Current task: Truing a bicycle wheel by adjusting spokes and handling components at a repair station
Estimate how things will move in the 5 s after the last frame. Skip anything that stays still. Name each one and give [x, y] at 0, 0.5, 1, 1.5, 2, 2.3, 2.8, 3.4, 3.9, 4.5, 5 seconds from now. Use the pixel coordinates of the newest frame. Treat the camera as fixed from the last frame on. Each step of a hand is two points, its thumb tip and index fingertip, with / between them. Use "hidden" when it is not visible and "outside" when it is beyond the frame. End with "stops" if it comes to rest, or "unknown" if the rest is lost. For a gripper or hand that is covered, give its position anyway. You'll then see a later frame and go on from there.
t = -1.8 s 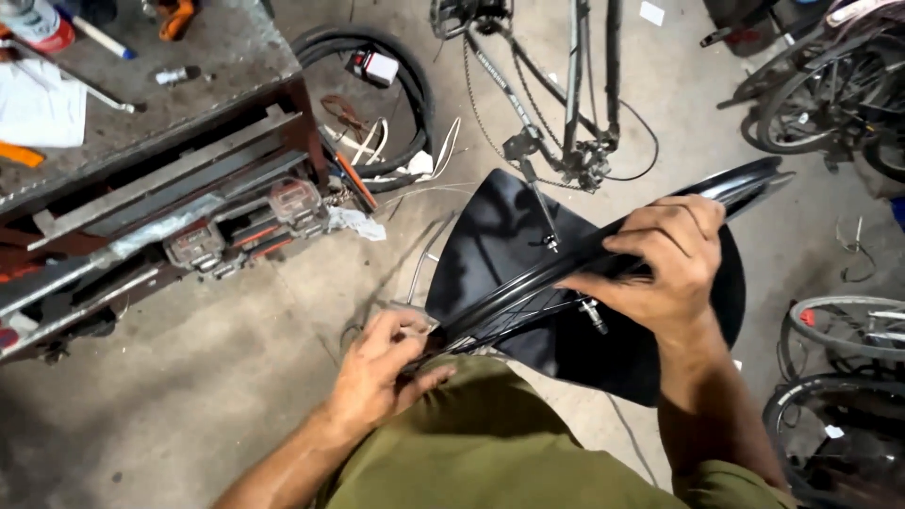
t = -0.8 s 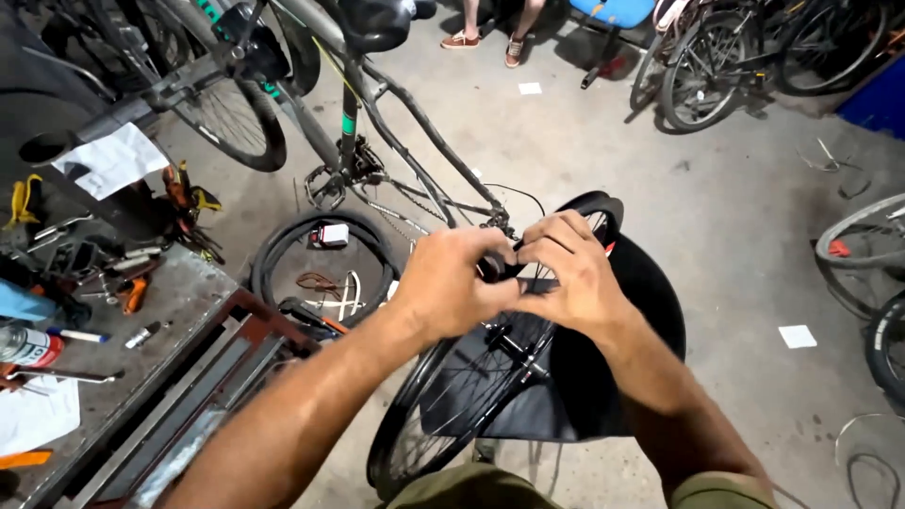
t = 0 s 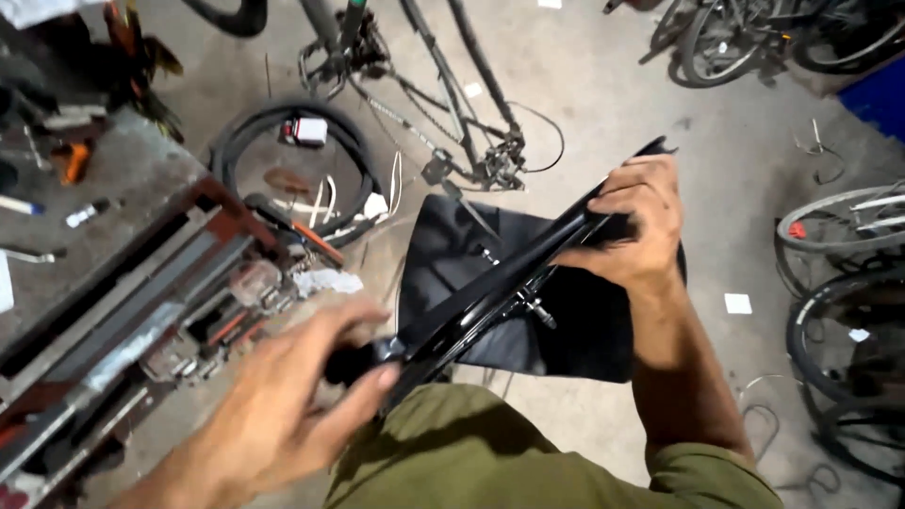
black spoked bicycle wheel: [515, 280] [482, 287] [504, 274] [541, 287] [525, 274] [508, 278] [513, 280] [528, 279] [544, 274] [532, 271] [530, 271]
roll of black tape: [356, 362] [342, 423] [365, 387] [510, 252] [382, 347] [346, 427] [388, 408] [535, 260] [514, 304] [395, 458] [403, 471]
left hand: [392, 382]/[391, 317] [371, 413]/[376, 394] [409, 385]/[401, 359] [542, 279]/[539, 234] [413, 367]/[410, 312] [382, 428]/[388, 396] [416, 407]/[407, 383] [548, 286]/[555, 249] [540, 323]/[545, 251] [430, 442]/[437, 404] [441, 441]/[445, 401]
right hand: [548, 261]/[597, 208] [548, 253]/[593, 200] [561, 223]/[600, 167] [517, 272]/[542, 239] [518, 277]/[565, 230] [507, 271]/[557, 228] [515, 274]/[564, 227] [537, 265]/[578, 228] [581, 259]/[614, 215] [581, 242]/[621, 200] [582, 236]/[620, 189]

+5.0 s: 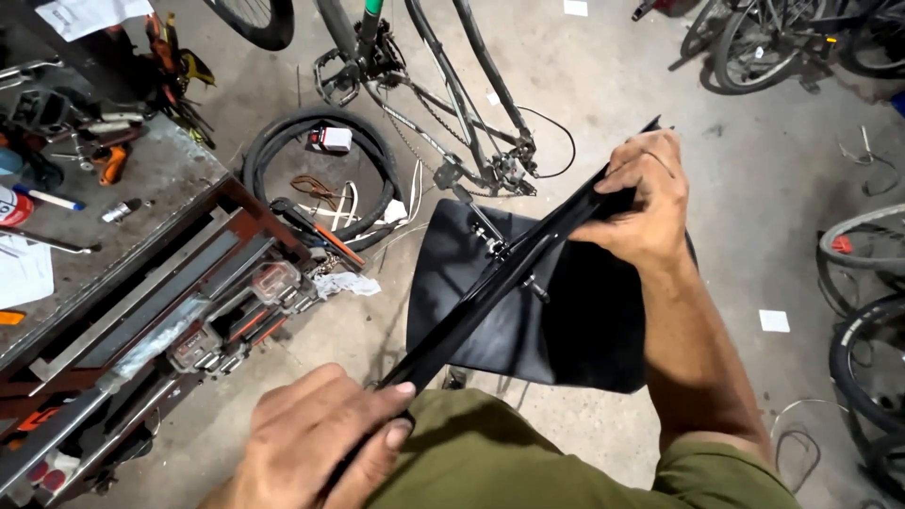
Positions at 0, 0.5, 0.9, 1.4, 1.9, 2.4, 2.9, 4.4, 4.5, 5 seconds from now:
black spoked bicycle wheel: [515, 269] [519, 266] [524, 268] [532, 291] [518, 263] [488, 263] [500, 264] [478, 262] [478, 264] [477, 273]
roll of black tape: [359, 450] [385, 394] [403, 381] [511, 244] [455, 273] [345, 396] [373, 380] [346, 392] [352, 390] [384, 314]
left hand: [399, 424]/[407, 386] [418, 381]/[421, 363] [429, 379]/[426, 359] [531, 263]/[529, 240] [484, 294]/[490, 234] [374, 393]/[383, 368] [405, 376]/[392, 357] [373, 382]/[375, 366] [375, 379]/[374, 364] [409, 313]/[411, 288]
right hand: [566, 234]/[606, 189] [567, 232]/[610, 189] [576, 234]/[613, 184] [505, 267]/[544, 219] [529, 242]/[556, 197] [530, 222]/[574, 185] [533, 224]/[577, 182] [503, 242]/[534, 192] [500, 242]/[533, 191] [551, 179]/[579, 136]

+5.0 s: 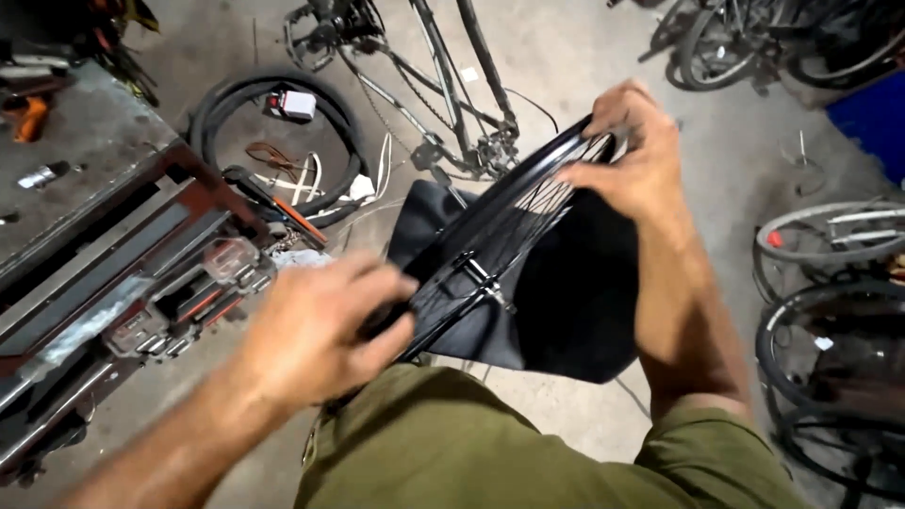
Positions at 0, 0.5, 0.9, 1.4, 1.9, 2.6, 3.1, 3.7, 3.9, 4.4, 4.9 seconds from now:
black spoked bicycle wheel: [481, 277] [539, 271] [518, 271] [479, 273] [532, 258] [538, 265] [500, 272] [512, 266] [514, 289] [540, 263] [480, 271]
roll of black tape: [382, 320] [539, 220] [405, 328] [340, 400] [343, 363] [462, 250] [350, 418] [389, 378] [405, 345] [507, 233] [318, 421]
left hand: [409, 319]/[411, 292] [561, 234]/[552, 194] [433, 351]/[440, 291] [365, 389]/[374, 367] [375, 357]/[373, 330] [490, 269]/[494, 216] [378, 409]/[385, 382] [415, 372]/[403, 363] [438, 349]/[444, 317] [531, 242]/[543, 207] [347, 407]/[353, 382]
right hand: [561, 181]/[590, 138] [539, 224]/[561, 200] [546, 235]/[586, 184] [541, 223]/[588, 174] [519, 227]/[562, 165] [504, 246]/[529, 209] [518, 259]/[553, 208] [525, 247]/[566, 195] [572, 218]/[608, 165] [506, 217]/[547, 201] [500, 243]/[536, 195]

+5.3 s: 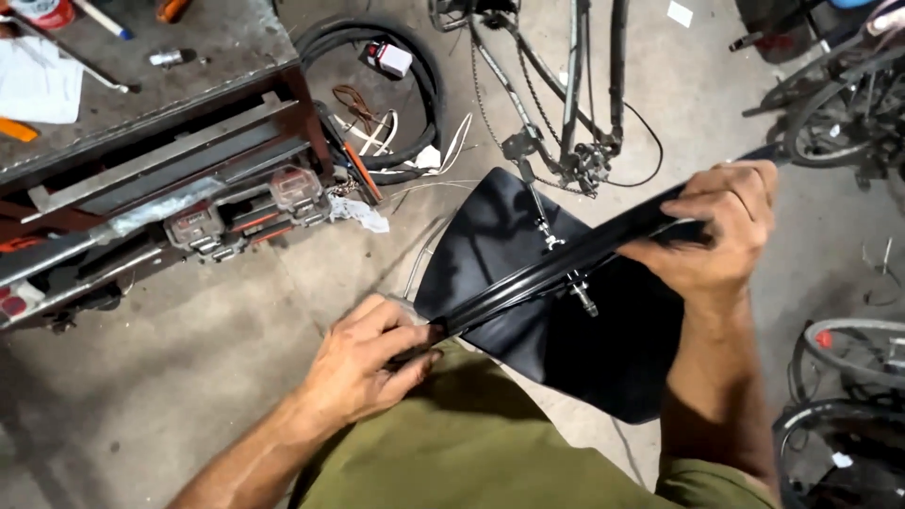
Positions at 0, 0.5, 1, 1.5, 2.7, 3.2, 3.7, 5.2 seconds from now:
black spoked bicycle wheel: [568, 271] [588, 294] [660, 301] [607, 281] [572, 300] [663, 350] [686, 362] [630, 294]
roll of black tape: [410, 349] [540, 294] [724, 228] [426, 376] [616, 229] [723, 237] [709, 275] [617, 315]
left hand: [436, 355]/[432, 335] [572, 310]/[581, 277] [734, 248]/[759, 203] [447, 383]/[452, 356] [616, 266]/[633, 251] [716, 283]/[727, 254] [706, 315]/[731, 279] [630, 333]/[585, 324]
right hand: [614, 239]/[674, 208] [710, 223]/[755, 180] [681, 220]/[726, 222] [648, 258]/[714, 212] [778, 175]/[739, 169] [734, 238]/[751, 212] [672, 302]/[731, 266] [612, 313]/[632, 303]

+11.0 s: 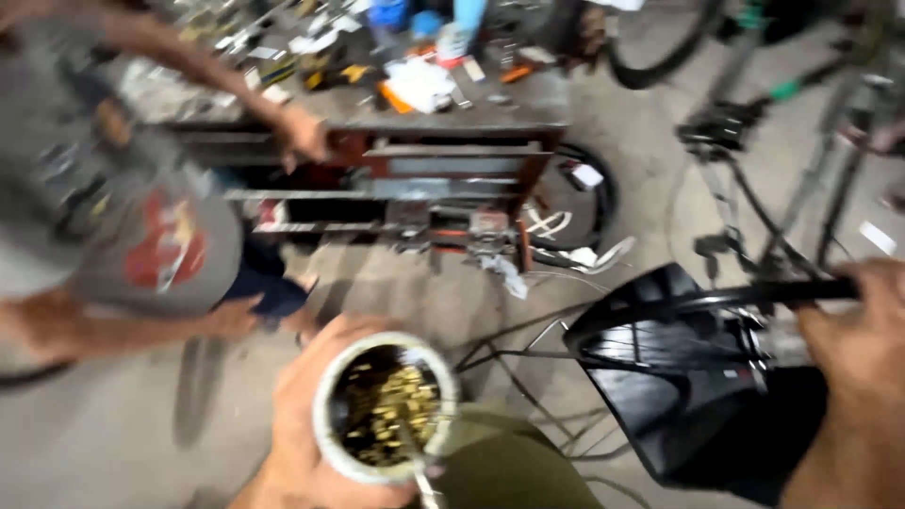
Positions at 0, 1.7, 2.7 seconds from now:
black spoked bicycle wheel: [735, 353] [886, 426] [817, 446]
mate cup with metal straw: [385, 407] [415, 320] [613, 181]
left hand: [431, 479]/[409, 351] [370, 241]/[393, 226] [586, 142]/[650, 199]
right hand: [805, 296]/[834, 276] outside outside

